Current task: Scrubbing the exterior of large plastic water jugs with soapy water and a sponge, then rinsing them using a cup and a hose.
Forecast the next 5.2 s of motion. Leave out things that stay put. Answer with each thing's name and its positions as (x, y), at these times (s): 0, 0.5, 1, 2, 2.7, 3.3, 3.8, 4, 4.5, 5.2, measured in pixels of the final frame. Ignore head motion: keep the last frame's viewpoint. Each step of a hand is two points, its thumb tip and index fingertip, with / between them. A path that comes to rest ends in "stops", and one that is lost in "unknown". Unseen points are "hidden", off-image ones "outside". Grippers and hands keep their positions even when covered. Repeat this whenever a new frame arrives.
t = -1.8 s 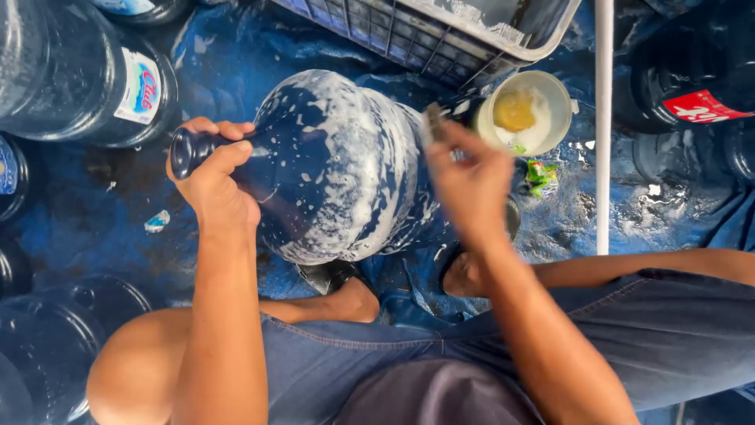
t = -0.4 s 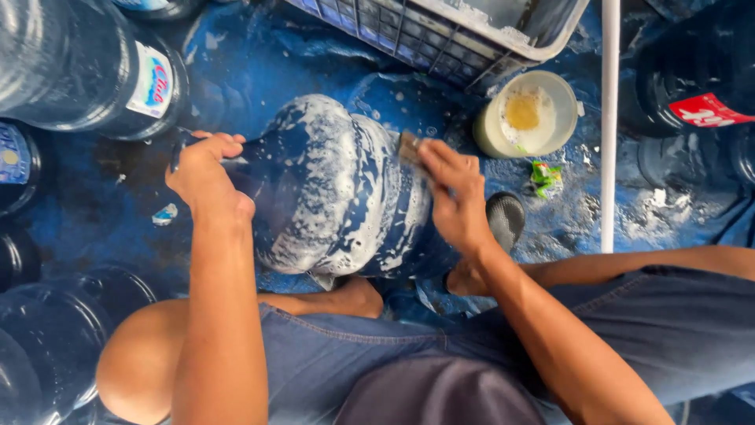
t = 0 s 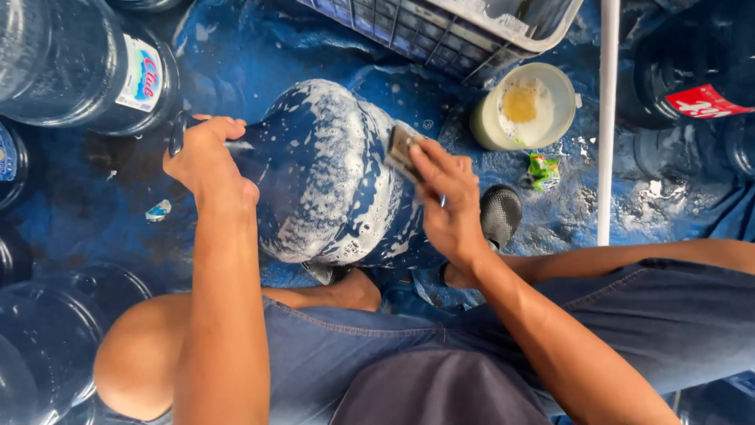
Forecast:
soapy blue water jug: (330, 175) (335, 177) (336, 174) (341, 175) (339, 174) (344, 164) (344, 151) (347, 148) (335, 151) (339, 147)
gray-brown scrubbing sponge: (402, 150) (394, 169) (428, 162) (405, 118) (421, 181) (381, 220) (456, 148) (425, 181) (417, 106) (415, 139)
left hand: (233, 122)/(212, 114) (239, 126)/(210, 119) (228, 120)/(206, 125) (243, 124)/(206, 129) (229, 125)/(202, 141) (221, 119)/(200, 138) (263, 140)/(227, 119) (247, 128)/(213, 114) (239, 131)/(210, 128) (236, 124)/(206, 127)
right hand: (420, 182)/(411, 152) (416, 186)/(397, 167) (443, 191)/(433, 163) (404, 133)/(408, 116) (428, 204)/(416, 188) (412, 234)/(381, 223) (458, 177)/(465, 145) (416, 211)/(434, 173) (418, 128)/(428, 115) (406, 172)/(417, 139)

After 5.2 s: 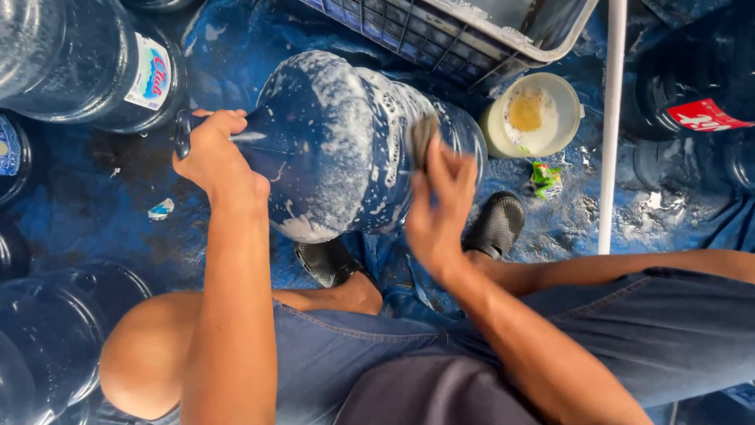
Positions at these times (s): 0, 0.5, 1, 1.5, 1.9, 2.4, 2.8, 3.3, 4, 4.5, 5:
soapy blue water jug: (348, 146) (347, 145) (347, 152) (342, 155) (343, 157) (344, 174) (347, 183) (351, 172) (359, 152) (351, 153) (347, 160)
gray-brown scrubbing sponge: (423, 139) (383, 203) (414, 200) (433, 146) (418, 154) (443, 143) (438, 145) (514, 106) (476, 114) (415, 137) (406, 190)
left hand: (247, 121)/(218, 123) (234, 116)/(208, 116) (229, 121)/(206, 116) (234, 128)/(209, 119) (238, 134)/(213, 111) (244, 151)/(223, 118) (253, 156)/(234, 123) (241, 129)/(213, 116) (251, 128)/(226, 112) (235, 128)/(211, 120) (224, 116)/(192, 141)
right hand: (414, 172)/(427, 139) (421, 220)/(385, 202) (436, 220)/(415, 201) (446, 177)/(433, 144) (437, 191)/(419, 156) (458, 167)/(449, 133) (446, 177)/(438, 145) (522, 133)/(512, 112) (509, 146)/(495, 100) (441, 186)/(424, 137) (433, 230)/(408, 195)

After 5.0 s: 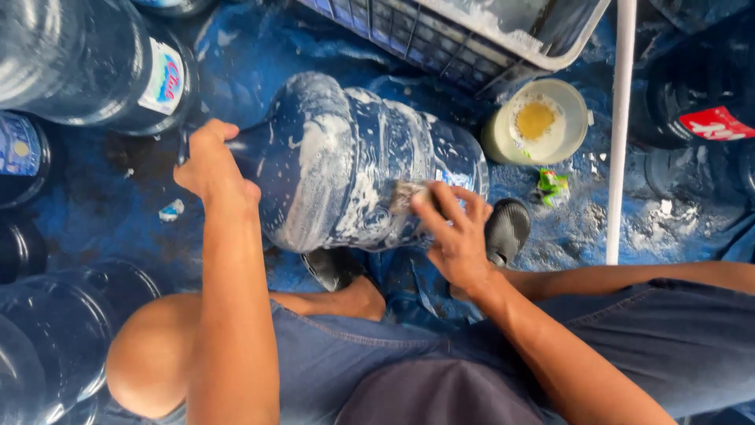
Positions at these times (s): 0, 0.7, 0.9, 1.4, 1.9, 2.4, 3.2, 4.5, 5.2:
soapy blue water jug: (352, 165) (351, 164) (349, 158) (351, 156) (347, 166) (352, 170) (352, 185) (343, 166) (347, 170)
gray-brown scrubbing sponge: (409, 196) (382, 231) (428, 170) (401, 167) (403, 190) (418, 170) (401, 175) (512, 110) (471, 188)
left hand: (231, 121)/(199, 145) (211, 132)/(212, 131) (217, 119)/(193, 143) (218, 119)/(203, 140) (237, 123)/(202, 118) (250, 123)/(213, 133) (259, 139)/(229, 125) (213, 118)/(179, 157) (214, 135)/(189, 177)
right hand: (436, 237)/(412, 201) (413, 252)/(384, 230) (441, 205)/(428, 171) (438, 199)/(406, 166) (442, 218)/(409, 185) (445, 214)/(423, 168) (436, 212)/(406, 168) (521, 132)/(521, 108) (453, 214)/(473, 179)

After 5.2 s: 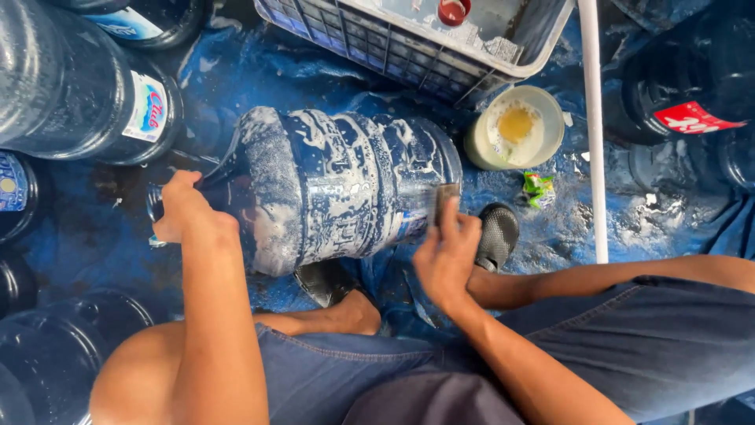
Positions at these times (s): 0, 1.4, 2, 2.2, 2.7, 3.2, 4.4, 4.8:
soapy blue water jug: (328, 189) (322, 188) (325, 199) (325, 200) (325, 207) (329, 203) (322, 196) (320, 190)
gray-brown scrubbing sponge: (447, 203) (415, 177) (424, 183) (415, 195) (420, 181) (414, 237) (418, 185) (425, 181)
left hand: (191, 165)/(169, 206) (203, 144)/(166, 159) (212, 151)/(174, 155) (212, 157)/(179, 153) (220, 169)/(187, 157) (202, 165)/(170, 163) (207, 167)/(174, 156) (200, 166)/(173, 155)
right hand: (432, 229)/(448, 195) (410, 203)/(412, 171) (429, 207)/(426, 179) (428, 217)/(417, 194) (432, 211)/(425, 182) (403, 260)/(414, 231) (435, 206)/(418, 184) (440, 207)/(426, 182)

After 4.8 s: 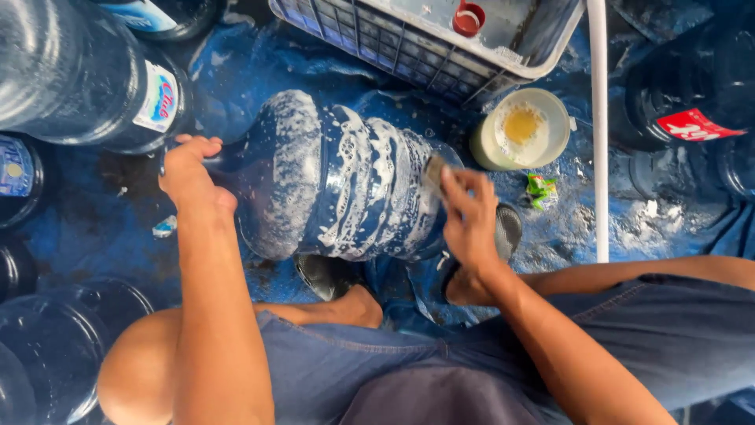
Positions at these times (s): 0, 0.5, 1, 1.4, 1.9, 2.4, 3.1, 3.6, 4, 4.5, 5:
soapy blue water jug: (330, 179) (334, 175) (335, 173) (336, 175) (336, 163) (335, 175) (327, 194) (336, 182) stops
gray-brown scrubbing sponge: (435, 172) (418, 167) (387, 216) (421, 151) (432, 186) (431, 150) (417, 182) (430, 202) (419, 140) (437, 169) (410, 210)
left hand: (214, 150)/(188, 138) (209, 141)/(181, 150) (215, 140)/(182, 141) (228, 166)/(197, 141) (196, 131)/(174, 126) (228, 149)/(198, 134) (219, 140)/(180, 142) (221, 152)/(188, 141) (244, 158)/(210, 141) (236, 153)/(205, 133) (230, 153)/(200, 132)
right hand: (449, 199)/(437, 173) (438, 197)/(415, 172) (418, 238)/(387, 217) (435, 184)/(425, 146) (454, 219)/(433, 192) (449, 184)/(429, 156) (429, 221)/(415, 184) (415, 232)/(433, 199) (427, 149)/(428, 135) (446, 203)/(443, 172) (435, 236)/(413, 212)

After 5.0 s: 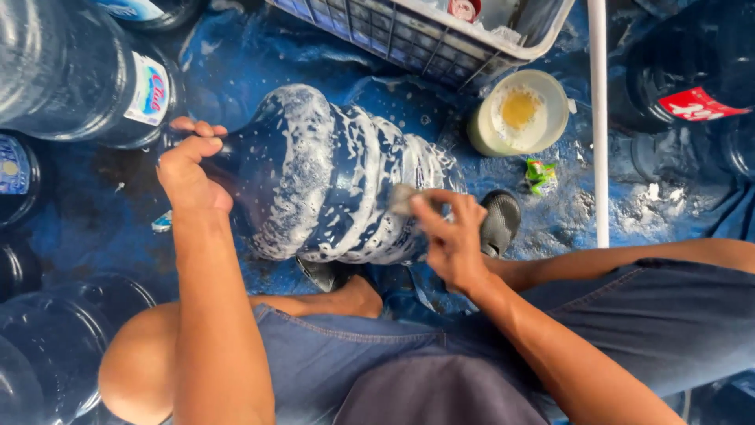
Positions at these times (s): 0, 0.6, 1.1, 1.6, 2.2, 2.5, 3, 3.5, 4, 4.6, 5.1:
gray-brown scrubbing sponge: (403, 199) (402, 182) (428, 157) (415, 151) (399, 175) (391, 175) (435, 187) (501, 139) (505, 113) (432, 178) (435, 187)
left hand: (219, 148)/(187, 128) (218, 144)/(188, 126) (228, 175)/(196, 140) (220, 138)/(183, 138) (204, 130)/(164, 139) (203, 120)/(165, 132) (189, 149)/(176, 167) (191, 150)/(174, 173) (175, 152)/(162, 177) (179, 162)/(169, 185) (181, 158)/(168, 179)
right hand: (430, 225)/(405, 202) (428, 210)/(403, 180) (432, 190)/(436, 152) (417, 166)/(420, 155) (416, 202)/(400, 172) (415, 196)/(394, 171) (447, 218)/(438, 188) (501, 171)/(508, 140) (508, 131)/(520, 126) (424, 208)/(435, 174) (430, 220)/(438, 184)

